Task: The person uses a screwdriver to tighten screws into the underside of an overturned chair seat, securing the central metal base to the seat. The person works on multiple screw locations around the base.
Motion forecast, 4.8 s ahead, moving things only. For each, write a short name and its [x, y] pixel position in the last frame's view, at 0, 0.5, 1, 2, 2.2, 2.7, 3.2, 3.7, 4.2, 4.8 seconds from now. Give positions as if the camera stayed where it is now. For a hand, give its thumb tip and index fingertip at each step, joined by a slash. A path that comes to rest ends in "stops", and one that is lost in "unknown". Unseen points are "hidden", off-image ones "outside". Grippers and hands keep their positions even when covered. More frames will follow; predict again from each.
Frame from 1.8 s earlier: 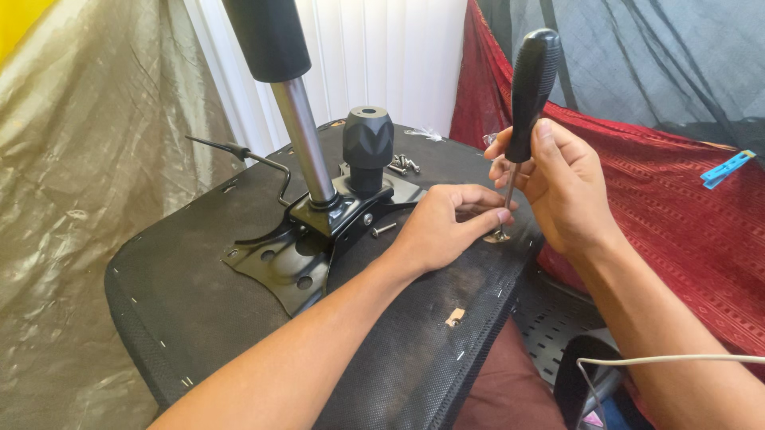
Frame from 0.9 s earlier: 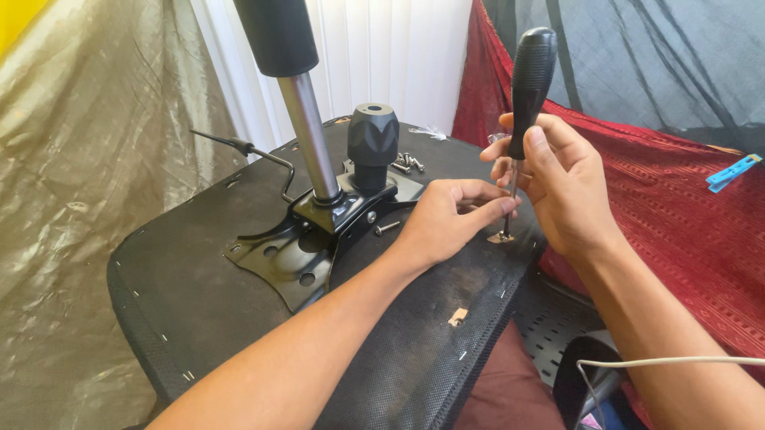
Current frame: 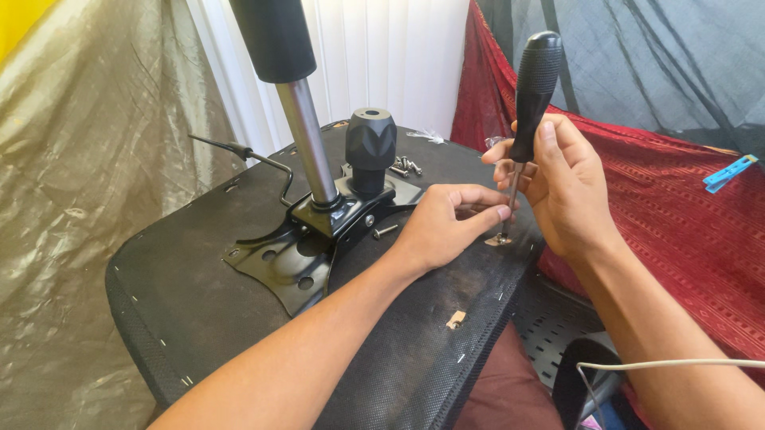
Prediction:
right hand: [549, 123]/[520, 129] [530, 132]/[524, 131] [541, 130]/[499, 143] [537, 133]/[513, 129] [540, 128]/[524, 135] [544, 127]/[505, 140] [535, 130]/[511, 134] [540, 129]/[524, 131] [538, 128]/[523, 128] [550, 124]/[509, 132]

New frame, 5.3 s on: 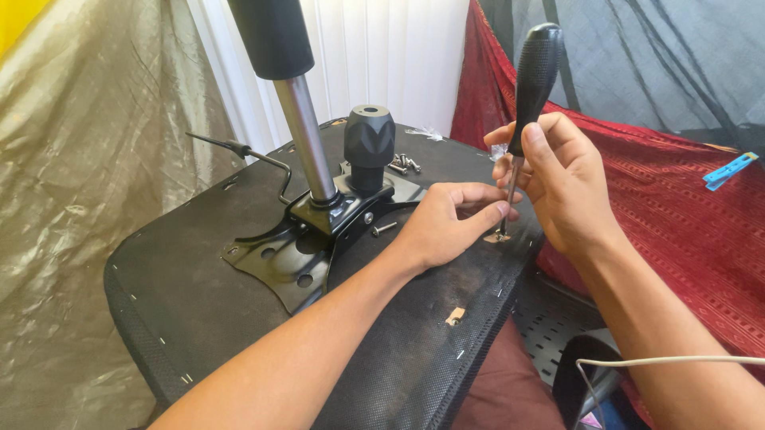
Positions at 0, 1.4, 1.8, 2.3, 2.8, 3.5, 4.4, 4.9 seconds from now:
right hand: [535, 127]/[515, 137] [543, 125]/[511, 138] [536, 129]/[516, 126] [550, 123]/[503, 128] [554, 121]/[509, 138] [552, 122]/[513, 136] [561, 117]/[510, 137] [553, 120]/[516, 134]

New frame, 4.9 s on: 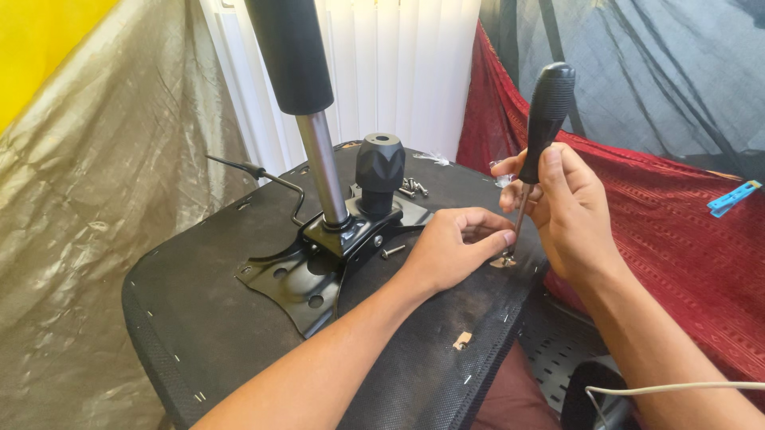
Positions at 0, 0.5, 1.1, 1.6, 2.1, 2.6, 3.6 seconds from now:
right hand: [555, 150]/[520, 162] [566, 144]/[515, 154] [554, 152]/[519, 162] [546, 153]/[514, 159] [537, 157]/[528, 159] [556, 150]/[513, 163] [536, 158]/[528, 161]

